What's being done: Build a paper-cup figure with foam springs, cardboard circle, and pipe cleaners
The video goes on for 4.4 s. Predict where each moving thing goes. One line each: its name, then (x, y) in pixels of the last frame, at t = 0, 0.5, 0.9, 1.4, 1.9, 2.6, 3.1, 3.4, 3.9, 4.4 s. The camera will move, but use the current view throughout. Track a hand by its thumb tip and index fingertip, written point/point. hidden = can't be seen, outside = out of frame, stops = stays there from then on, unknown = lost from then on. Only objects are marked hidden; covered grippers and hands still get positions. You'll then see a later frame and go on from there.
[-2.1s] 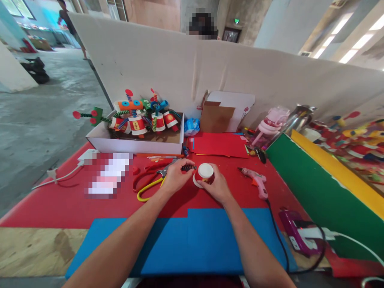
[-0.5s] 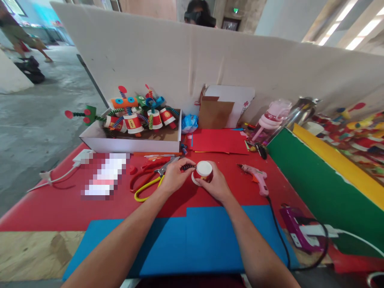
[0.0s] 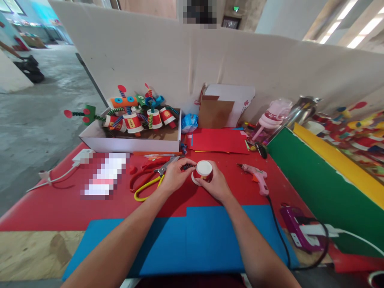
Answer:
left hand: (194, 167)/(196, 166) (192, 167)/(196, 164) (192, 168)/(196, 163) (193, 168)/(196, 163) (193, 168)/(196, 164) (192, 168)/(194, 160) (192, 167)/(195, 164) (192, 168)/(194, 162) (192, 167)/(194, 163) (182, 157)/(183, 155)

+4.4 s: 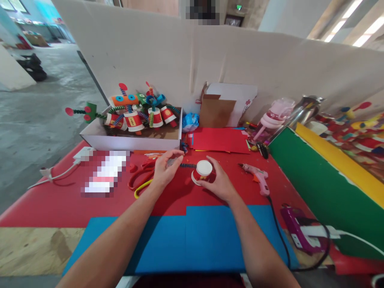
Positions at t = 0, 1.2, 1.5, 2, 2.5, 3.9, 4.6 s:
blue pipe cleaner spring with orange tip: hidden hidden hidden (206, 135) (232, 161) (230, 191) (228, 198)
left hand: (182, 156)/(184, 154) (180, 132)/(182, 135) (191, 139)/(192, 140) (204, 140)/(207, 136) (212, 163)/(215, 162) (233, 191)/(224, 181) (235, 200)/(229, 193)
right hand: (197, 181)/(205, 157) (221, 163)/(216, 161) (218, 165)/(212, 163) (226, 160)/(223, 159) (233, 162)/(233, 157) (232, 193)/(229, 186) (257, 179)/(259, 175)

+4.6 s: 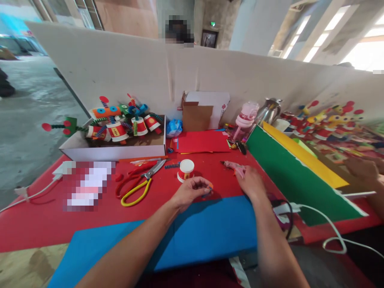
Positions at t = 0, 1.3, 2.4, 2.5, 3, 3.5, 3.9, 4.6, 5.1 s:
blue pipe cleaner spring with orange tip: (208, 190) (203, 183) (203, 183) (203, 184) (203, 184) (203, 182) (206, 183) (205, 175) (212, 163)
pink hot glue gun: (236, 167) (233, 182) (231, 182) (231, 183) (231, 183) (234, 180) (239, 172) (238, 168) (238, 168)
left hand: (213, 190)/(210, 186) (207, 185)/(205, 181) (209, 186)/(207, 182) (209, 186)/(206, 181) (209, 185)/(206, 182) (210, 186)/(204, 181) (210, 185)/(206, 181) (206, 176)/(201, 173) (168, 140)/(168, 135)
right hand: (236, 172)/(238, 168) (232, 190)/(235, 196) (230, 190)/(232, 197) (230, 191)/(232, 198) (230, 190)/(231, 196) (233, 187)/(232, 196) (237, 174)/(235, 183) (204, 177)/(205, 168) (204, 159)/(205, 157)

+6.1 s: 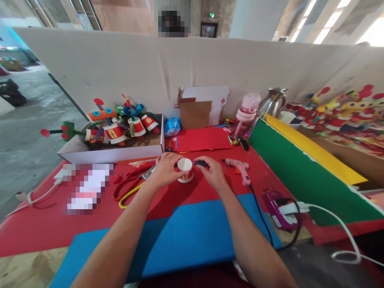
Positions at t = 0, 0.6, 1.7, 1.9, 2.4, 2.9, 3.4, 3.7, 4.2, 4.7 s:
right hand: (197, 165)/(194, 162) (195, 165)/(192, 163) (194, 165)/(191, 163) (193, 166)/(191, 163) (194, 165)/(191, 163) (194, 166)/(191, 163) (194, 166)/(191, 163) (194, 166)/(191, 163) (194, 167)/(191, 160) (203, 163)/(203, 160)

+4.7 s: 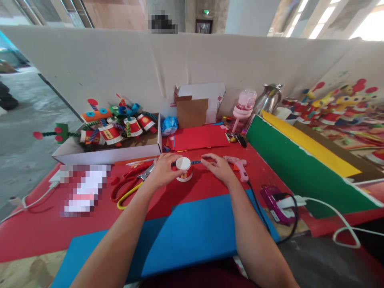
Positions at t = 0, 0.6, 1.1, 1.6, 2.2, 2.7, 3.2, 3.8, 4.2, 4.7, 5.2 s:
blue pipe cleaner spring with orange tip: (197, 162) (199, 162) (198, 163) (197, 164) (196, 163) (196, 163) (199, 163) (204, 158) stops
left hand: (184, 170)/(184, 160) (185, 170)/(184, 160) (185, 171)/(185, 159) (186, 170)/(185, 159) (186, 170)/(185, 159) (186, 171)/(185, 159) (185, 172)/(184, 159) (166, 172)/(166, 176) (183, 183)/(185, 186) (180, 179)/(182, 180) (183, 180)/(185, 173)
right hand: (201, 161)/(201, 157) (204, 164)/(207, 161) (201, 162)/(202, 165) (196, 163)/(197, 167) (192, 161)/(194, 166) (192, 161)/(195, 166) (204, 153)/(207, 165) (184, 193)/(199, 199) (186, 176)/(190, 181) (205, 154)/(204, 159) (188, 160)/(192, 149)

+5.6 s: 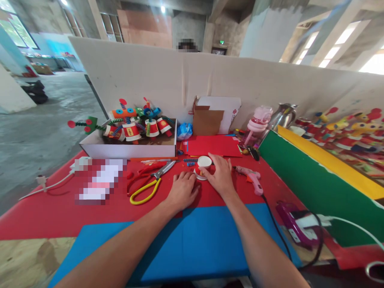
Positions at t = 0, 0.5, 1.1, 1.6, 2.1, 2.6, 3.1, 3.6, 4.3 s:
left hand: (198, 185)/(197, 181) (197, 190)/(196, 195) (199, 194)/(204, 193) (185, 144)/(184, 147) (198, 136)/(196, 139) (202, 143)/(202, 139) (195, 133)/(195, 134) (185, 132)/(186, 135) (181, 128)/(181, 130)
right hand: (204, 164)/(209, 154) (234, 156)/(227, 161) (185, 196)/(182, 182) (199, 176)/(196, 185) (191, 183)/(198, 193) (181, 195)/(188, 198) (181, 195)/(188, 198) (183, 192)/(189, 197) (182, 192)/(189, 197)

